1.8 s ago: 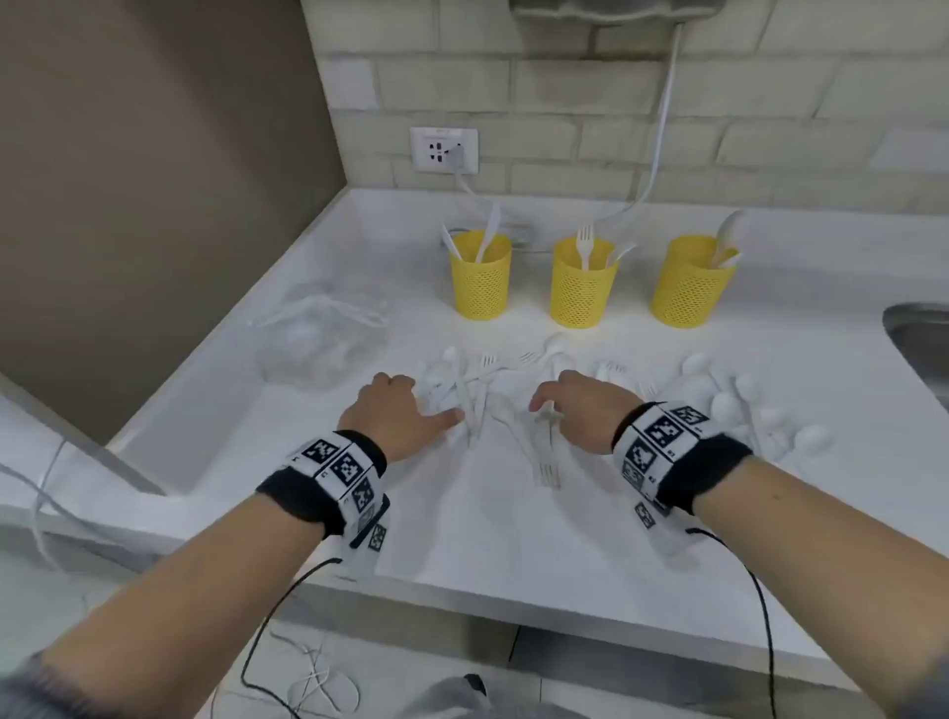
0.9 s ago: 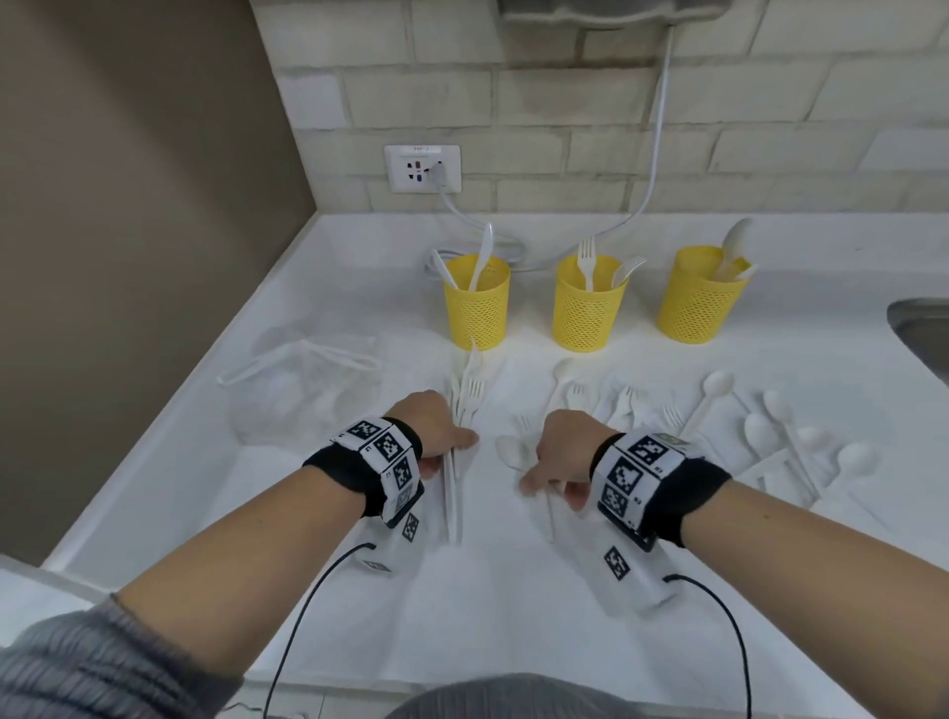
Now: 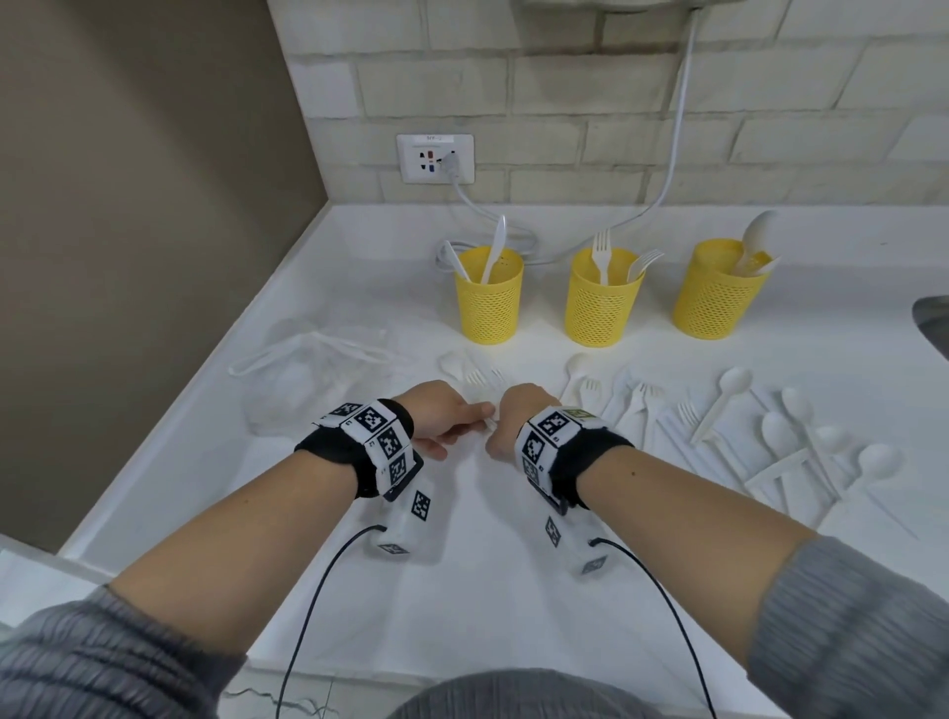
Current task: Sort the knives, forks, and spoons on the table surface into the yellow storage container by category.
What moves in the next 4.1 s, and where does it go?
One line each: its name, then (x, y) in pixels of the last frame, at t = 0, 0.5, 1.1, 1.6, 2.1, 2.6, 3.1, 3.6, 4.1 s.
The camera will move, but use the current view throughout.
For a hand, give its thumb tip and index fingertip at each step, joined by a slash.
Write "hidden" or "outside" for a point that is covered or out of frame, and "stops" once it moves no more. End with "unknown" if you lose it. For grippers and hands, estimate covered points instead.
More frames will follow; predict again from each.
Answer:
bunch of white plastic cutlery: (477, 388) (472, 352) (457, 313) (451, 289) (452, 299) (437, 299) (441, 282) (412, 273) (366, 260)
white plastic knife: (485, 356) (467, 325) (447, 257) (449, 223) (497, 219) (524, 268) (539, 262) (506, 318) (566, 296)
white plastic knife: hidden hidden hidden hidden hidden hidden hidden (444, 338) (476, 289)
left hand: (493, 402)/(474, 437) (515, 361)/(495, 406) (485, 309)/(479, 314) (487, 309)/(478, 312) (487, 313)/(494, 313) (469, 311)/(493, 304) (467, 301)/(466, 299) (438, 265)/(452, 276) (395, 250)/(399, 260)
right hand: (502, 444)/(511, 437) (475, 400)/(482, 410) (453, 397)/(469, 404) (484, 396)/(471, 357) (498, 183)/(511, 185) (468, 267)/(463, 261) (504, 274)/(497, 270) (455, 350)/(465, 343) (521, 285)/(532, 301)

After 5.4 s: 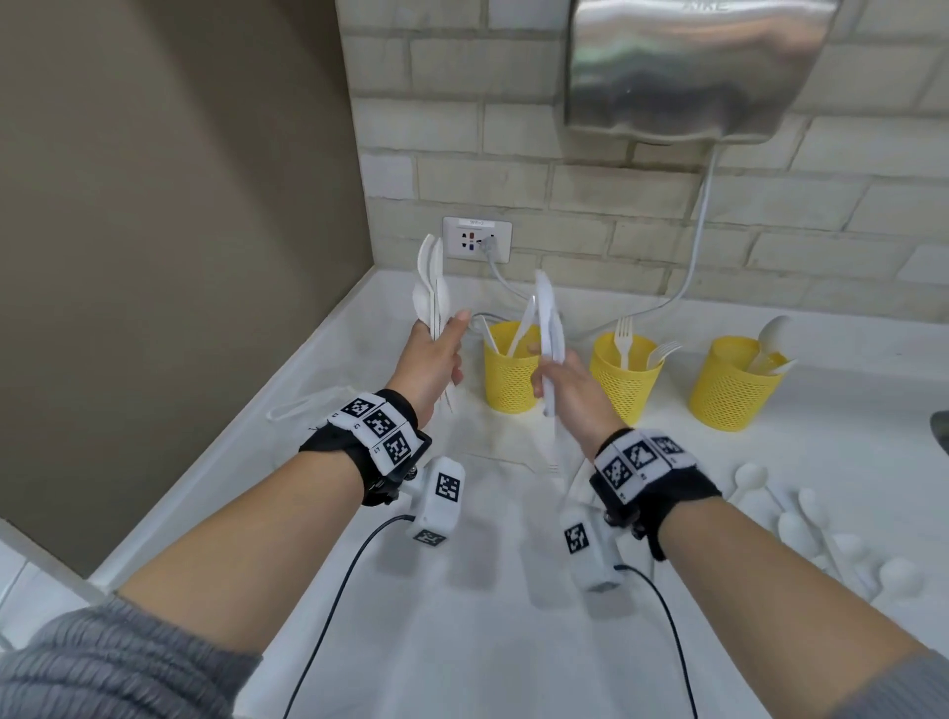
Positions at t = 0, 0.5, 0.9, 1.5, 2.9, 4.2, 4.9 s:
bunch of white plastic cutlery: (436, 308) (455, 316) (456, 316) (482, 322) (561, 318) (728, 302) (779, 335)
white plastic knife: (547, 341) (538, 257) (510, 325) hidden hidden hidden hidden
white plastic knife: (555, 344) (540, 290) (517, 332) hidden hidden hidden hidden
white plastic forks: hidden hidden hidden (557, 296) (689, 274) hidden (635, 347)
left hand: (464, 307)/(457, 326) (476, 327)/(479, 339) (482, 318)/(467, 339) (506, 333)/(504, 336) (576, 306)/(569, 322) (755, 303)/(769, 306) (738, 367)/(721, 354)
right hand: (539, 359)/(530, 367) (535, 273)/(537, 269) (525, 290)/(532, 278) (593, 263)/(582, 271) (713, 230)/(702, 231) (727, 339)/(732, 352) (764, 343)/(776, 349)

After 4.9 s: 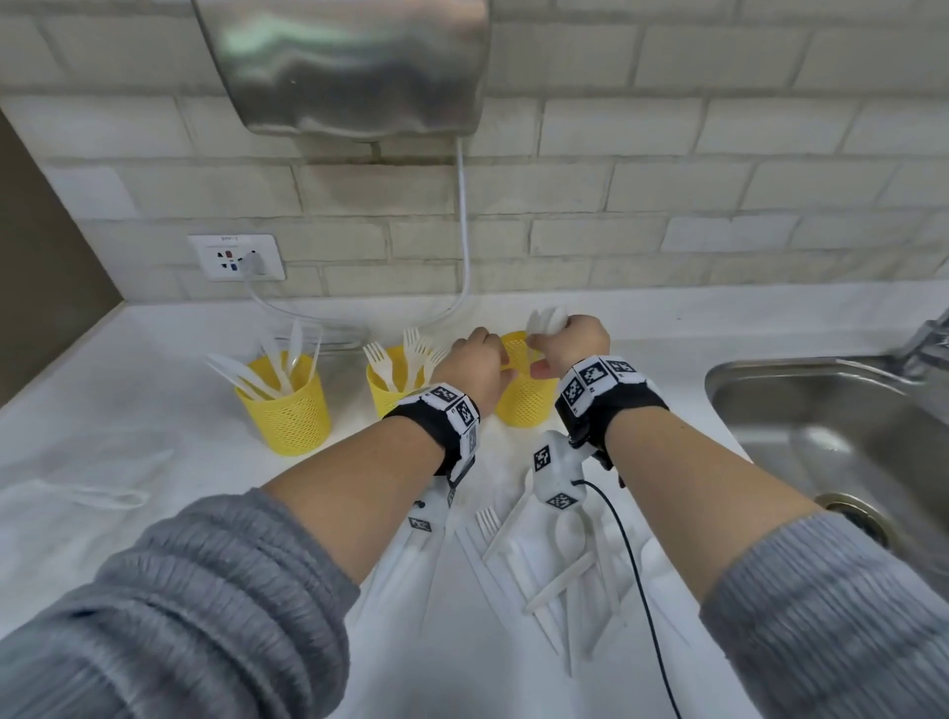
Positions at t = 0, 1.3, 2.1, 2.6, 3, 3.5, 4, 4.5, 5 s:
bunch of white plastic cutlery: (546, 329) (517, 351) (517, 351) (517, 351) (517, 351) (517, 351) hidden hidden hidden
bunch of white plastic cutlery: (408, 560) (408, 560) (385, 489) (376, 496) (357, 425) (322, 397) (288, 378) (251, 393) (246, 375)
white plastic knives: hidden hidden hidden hidden hidden hidden (309, 349) (303, 335) (296, 321)
white plastic spoon: hidden hidden hidden hidden (328, 411) (278, 362) (276, 335) (253, 339) (251, 322)
left hand: (512, 368)/(500, 356) (351, 510)/(331, 490) (395, 492)/(371, 536) (396, 486)/(374, 536) (390, 451)/(393, 459) (348, 392)/(349, 410) (318, 406)/(328, 399) (283, 405)/(283, 420) (267, 380)/(289, 379)
right hand: (528, 341)/(540, 346) (475, 548)/(475, 547) (384, 552)/(407, 529) (398, 533)/(429, 519) (356, 501)/(393, 467) (309, 471)/(327, 485) (322, 391)/(322, 409) (252, 331)/(269, 337) (259, 317)/(274, 323)

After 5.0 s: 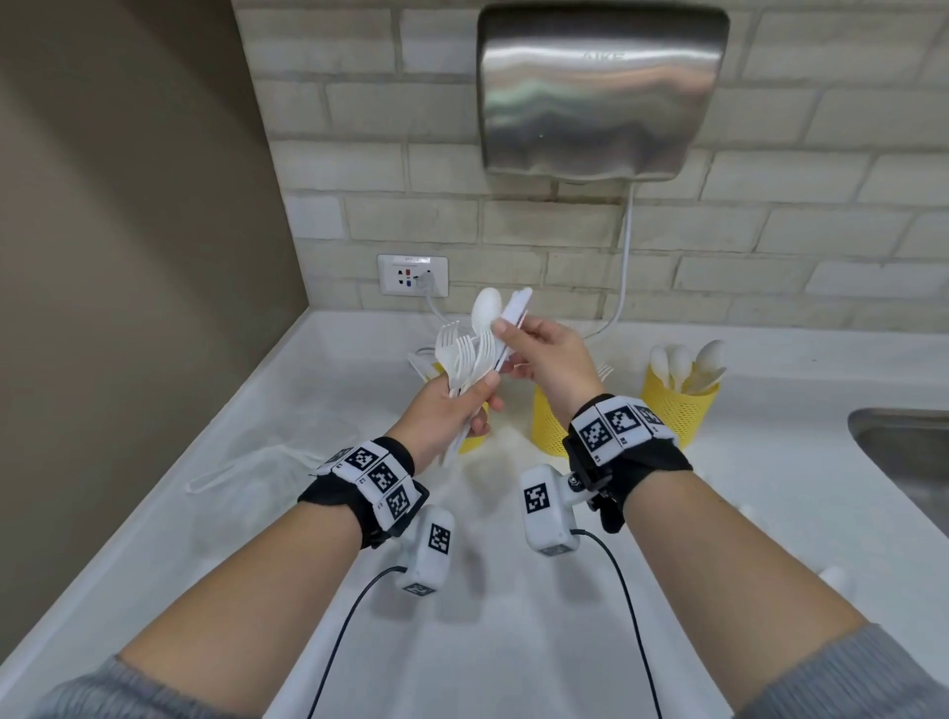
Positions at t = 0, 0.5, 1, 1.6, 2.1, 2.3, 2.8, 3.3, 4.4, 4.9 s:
bunch of white plastic cutlery: (469, 371) (399, 360) (399, 358) (446, 362) (491, 375) (515, 362) (570, 306) (586, 360) (582, 380) (582, 380)
white plastic knives: (506, 329) (509, 281) (460, 362) stops
white plastic spoon: (483, 326) (403, 324) (413, 322) (441, 326) (576, 296) (646, 294) (620, 386) (623, 386) (694, 370) hidden
bunch of white plastic cutlery: (770, 559) (770, 559) (770, 559) (770, 559) (770, 559) (770, 559) (770, 559) (770, 559) (770, 559) (751, 574)
left hand: (494, 375)/(504, 378) (428, 355)/(444, 363) (427, 357)/(442, 363) (482, 367)/(481, 352) (517, 381)/(525, 383) (543, 369)/(530, 390) (586, 299)/(564, 316) (610, 366)/(574, 361) (681, 408)/(674, 381) (695, 515)/(667, 517)
right hand: (498, 322)/(501, 329) (534, 228)/(525, 242) (457, 334)/(477, 323) (463, 340)/(457, 347) (605, 261)/(594, 268) (633, 264)/(636, 272) (604, 392)/(597, 386) (610, 392)/(607, 400) (747, 391)/(758, 381) (791, 566)/(844, 594)

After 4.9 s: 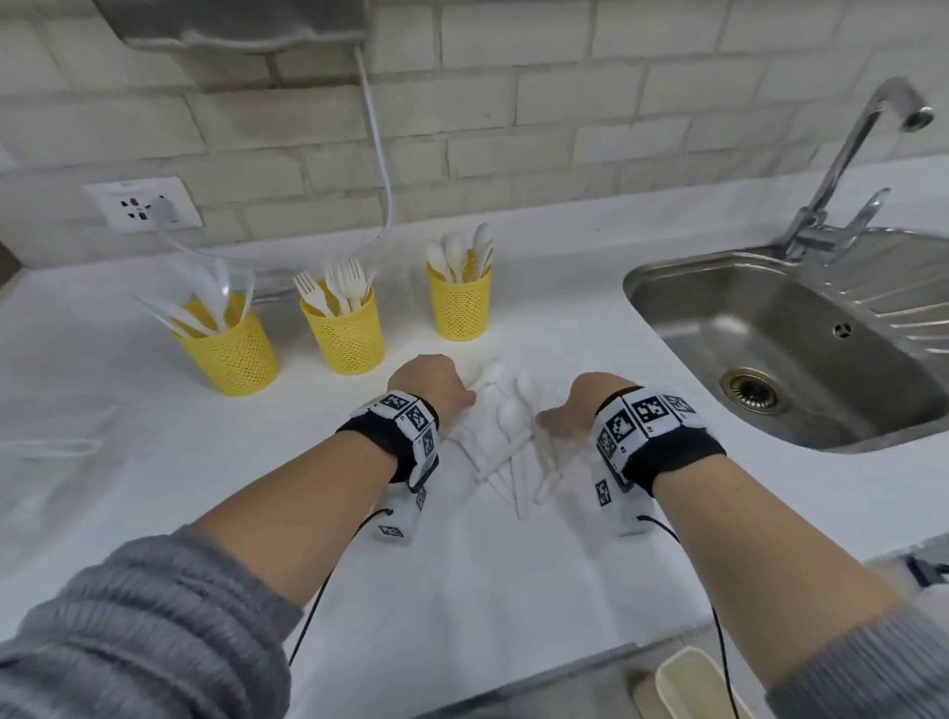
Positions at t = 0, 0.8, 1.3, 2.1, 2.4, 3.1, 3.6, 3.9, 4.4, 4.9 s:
bunch of white plastic cutlery: (509, 433) (512, 462) (489, 435) (470, 413) (466, 415) (400, 307) (336, 290) (308, 300) (253, 309) (44, 331)
white plastic knives: hidden hidden hidden hidden hidden (374, 260) (324, 230) (341, 253) (310, 247) (188, 116)
left hand: (472, 396)/(453, 404) (473, 434)/(457, 472) (484, 434)/(473, 454) (481, 407)/(476, 442) (480, 398)/(475, 437) (440, 293)/(455, 311) (403, 310)/(397, 299) (393, 353)/(393, 339) (358, 350)/(366, 331) (211, 353)/(219, 339)
right hand: (542, 417)/(579, 427) (536, 435)/(591, 466) (464, 454)/(534, 428) (484, 444)/(507, 428) (478, 440)/(498, 439) (412, 388)/(441, 353) (398, 389)/(390, 372) (357, 213)/(350, 233) (300, 234)/(305, 247) (200, 64)/(201, 79)

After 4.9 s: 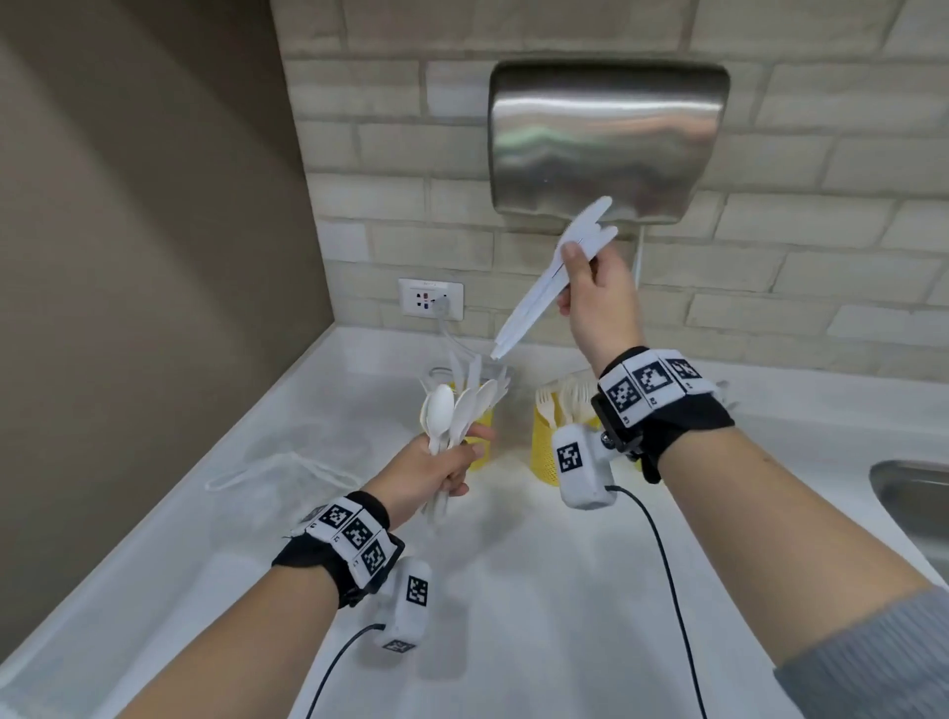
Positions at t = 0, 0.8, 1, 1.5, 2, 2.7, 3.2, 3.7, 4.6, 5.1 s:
bunch of white plastic cutlery: (448, 430) (422, 395) (431, 408) (436, 419) (462, 408) (496, 399) (475, 393) (499, 389) (631, 393) (742, 367)
white plastic knives: (552, 279) (490, 340) (478, 352) (450, 380) stops
white plastic fork: hidden hidden hidden hidden (467, 388) (515, 339) (577, 395) (564, 409) stops
left hand: (487, 448)/(496, 440) (451, 399)/(456, 388) (454, 418)/(443, 398) (452, 430)/(450, 404) (488, 420)/(479, 406) (516, 404)/(511, 399) (498, 395)/(505, 384) (527, 404)/(528, 389) (660, 364)/(666, 368) (710, 349)/(701, 360)
right hand: (571, 245)/(562, 251) (463, 349)/(442, 338) (449, 388)/(437, 375) (407, 414)/(406, 398) (447, 393)/(445, 376) (525, 313)/(514, 311) (608, 366)/(582, 343) (542, 340)/(532, 325) (621, 453)/(632, 400) (712, 373)/(707, 393)

